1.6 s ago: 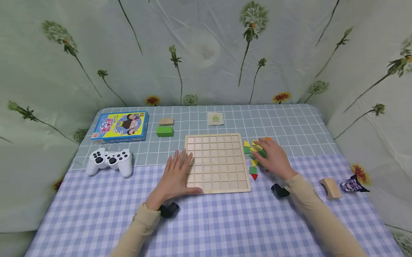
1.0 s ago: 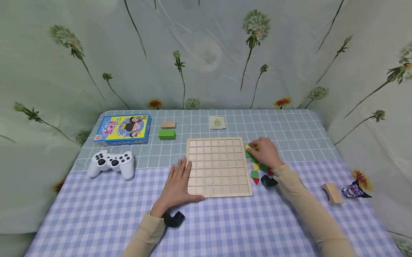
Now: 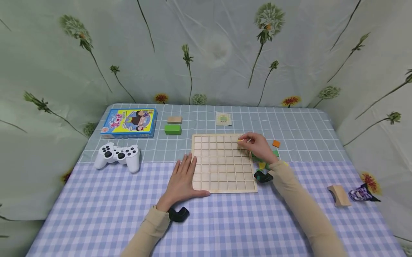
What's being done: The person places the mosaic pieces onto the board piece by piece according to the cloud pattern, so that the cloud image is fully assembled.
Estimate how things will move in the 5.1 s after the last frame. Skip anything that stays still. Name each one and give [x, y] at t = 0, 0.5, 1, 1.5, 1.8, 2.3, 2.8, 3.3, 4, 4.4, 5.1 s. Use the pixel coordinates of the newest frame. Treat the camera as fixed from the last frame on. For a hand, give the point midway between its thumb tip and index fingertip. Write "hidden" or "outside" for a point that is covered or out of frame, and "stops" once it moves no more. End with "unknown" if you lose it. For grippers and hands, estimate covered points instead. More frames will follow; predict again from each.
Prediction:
yellow quarter-circle mosaic piece: [240, 141] [219, 145] [213, 146] stops
orange square mosaic piece: [276, 143] [276, 143] [276, 143] [276, 143] [276, 143] [276, 144] [275, 144] [276, 144] [238, 139] [223, 144] [220, 145]
right hand: [237, 142] [216, 143] [209, 146] [211, 146] [223, 145] [270, 140] [276, 144] [276, 145] [238, 139] [223, 142] [220, 144]

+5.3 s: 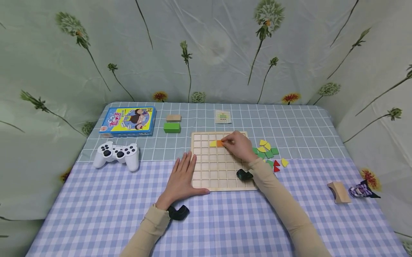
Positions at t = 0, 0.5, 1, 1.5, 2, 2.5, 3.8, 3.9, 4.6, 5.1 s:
yellow quarter-circle mosaic piece: [268, 146] [268, 146] [268, 146] [268, 144] [260, 142] [234, 142] [227, 143] stops
right hand: [221, 143] [253, 139] [268, 145] [267, 145] [258, 142] [232, 142] [245, 143] [252, 143] [262, 150] [263, 150]

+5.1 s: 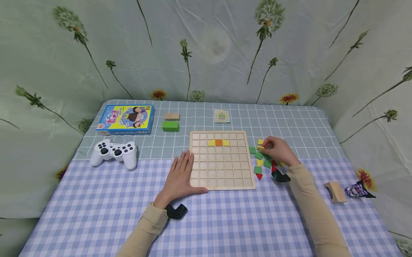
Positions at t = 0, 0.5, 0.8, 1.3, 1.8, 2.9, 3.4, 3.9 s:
yellow quarter-circle mosaic piece: [261, 148] [245, 143] [221, 148] [205, 150] stops
right hand: [262, 150] [241, 144] [220, 146] [203, 149] [202, 149] [249, 147] [253, 151] [249, 149]

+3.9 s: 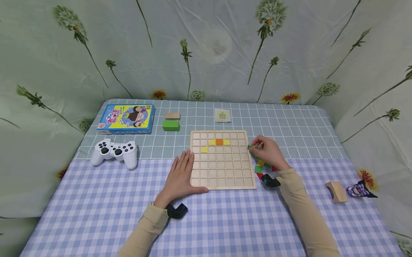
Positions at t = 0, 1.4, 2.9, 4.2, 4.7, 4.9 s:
green square mosaic piece: [250, 147] [212, 149] stops
green square mosaic piece: [260, 155] [260, 155] [257, 155] [219, 149] stops
right hand: [249, 148] [211, 149] [255, 155] [220, 149] [259, 145] [270, 148]

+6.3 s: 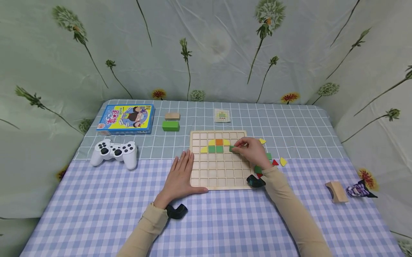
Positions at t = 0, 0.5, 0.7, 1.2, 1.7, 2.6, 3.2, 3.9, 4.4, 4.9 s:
yellow quarter-circle mosaic piece: [262, 141] [262, 141] [262, 141] [262, 141] [262, 141] [260, 140] [244, 144] [235, 149] stops
right hand: [233, 149] [227, 147] [228, 148] [253, 142] [261, 141] [259, 142] [243, 146] [235, 149] [249, 147] [260, 162]

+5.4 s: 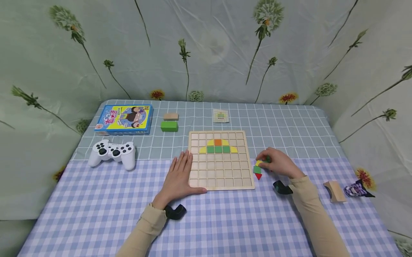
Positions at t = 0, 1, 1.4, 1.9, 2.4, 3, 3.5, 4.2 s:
yellow quarter-circle mosaic piece: [259, 162] [260, 163] [242, 155] [207, 157] [203, 157] stops
right hand: [257, 164] [260, 164] [239, 158] [207, 157] [202, 156] [209, 157] [246, 160] [255, 172]

